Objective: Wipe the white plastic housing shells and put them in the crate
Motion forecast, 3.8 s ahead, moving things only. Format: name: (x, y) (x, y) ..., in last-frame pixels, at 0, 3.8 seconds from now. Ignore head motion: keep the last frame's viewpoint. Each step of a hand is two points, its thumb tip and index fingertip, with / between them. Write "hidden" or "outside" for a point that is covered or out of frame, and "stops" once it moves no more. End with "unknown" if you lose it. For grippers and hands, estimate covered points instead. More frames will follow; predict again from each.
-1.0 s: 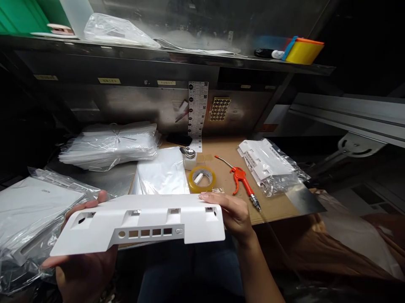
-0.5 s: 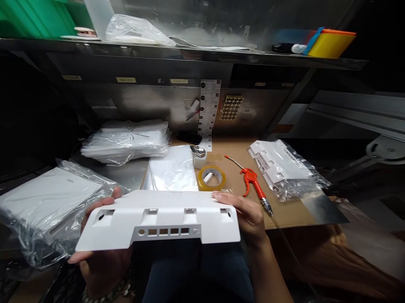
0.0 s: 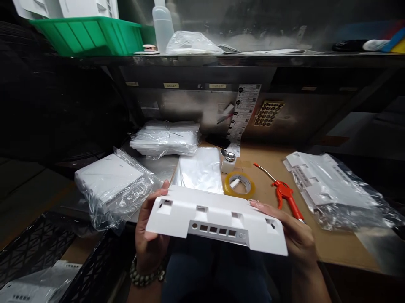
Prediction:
white plastic housing shell: (215, 220) (144, 263)
red air blow gun: (285, 193) (212, 295)
left hand: (144, 235)/(161, 195) (112, 278)/(120, 270)
right hand: (268, 222)/(260, 208) outside/(220, 300)

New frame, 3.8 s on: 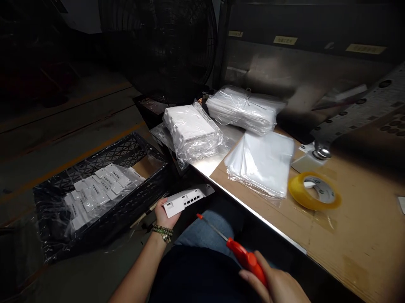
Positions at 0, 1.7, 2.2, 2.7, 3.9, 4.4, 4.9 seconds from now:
white plastic housing shell: (188, 199) hidden hidden (223, 175) hidden (235, 168) (261, 170)
red air blow gun: (246, 258) hidden hidden outside (380, 220) stops
small white wiping pad: (309, 184) (309, 184) (309, 184) (309, 184) (309, 184) (317, 180) (334, 212)

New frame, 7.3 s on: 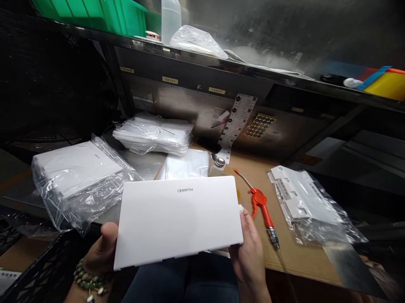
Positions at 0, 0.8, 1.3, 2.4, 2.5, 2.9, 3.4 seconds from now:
white plastic housing shell: (179, 219) (171, 216) (173, 219) (206, 206) (209, 203) (193, 189) (193, 188)
small white wiping pad: (241, 210) (260, 210) (240, 206) (267, 201) (268, 205) (252, 201) (166, 223)
left hand: (104, 220)/(148, 222) (147, 226)/(160, 221) (131, 249)/(155, 238) (124, 231)/(153, 182) (119, 199)/(164, 181) (164, 193)/(172, 185) (169, 193)/(179, 181)
right hand: (241, 211)/(237, 205) (259, 215)/(257, 207) (241, 208)/(242, 204) (269, 195)/(259, 194) (271, 198)/(260, 195) (246, 199)/(250, 197) (171, 234)/(168, 229)

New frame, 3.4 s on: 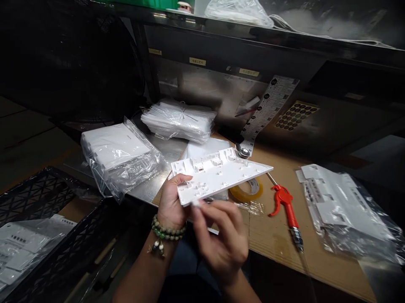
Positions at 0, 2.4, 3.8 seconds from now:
white plastic housing shell: (216, 175) (177, 204) (210, 215)
small white wiping pad: (196, 204) (264, 176) (210, 181)
left hand: (195, 177)/(202, 167) (137, 214)/(146, 181) (214, 218)/(205, 178)
right hand: (199, 215)/(198, 209) (275, 183)/(274, 177) (214, 188)/(211, 181)

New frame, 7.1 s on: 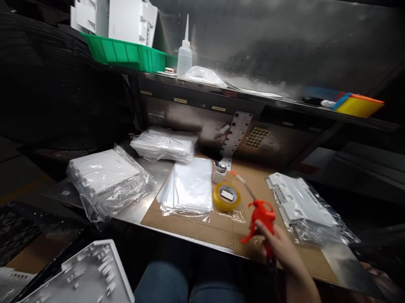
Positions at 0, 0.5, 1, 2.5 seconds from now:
white plastic housing shell: hidden (196, 237) (258, 231) (202, 245)
red air blow gun: (263, 218) (267, 200) stops
right hand: (254, 221)/(250, 230) (250, 231)/(237, 223) (287, 242)/(276, 235) (243, 229)/(231, 225)

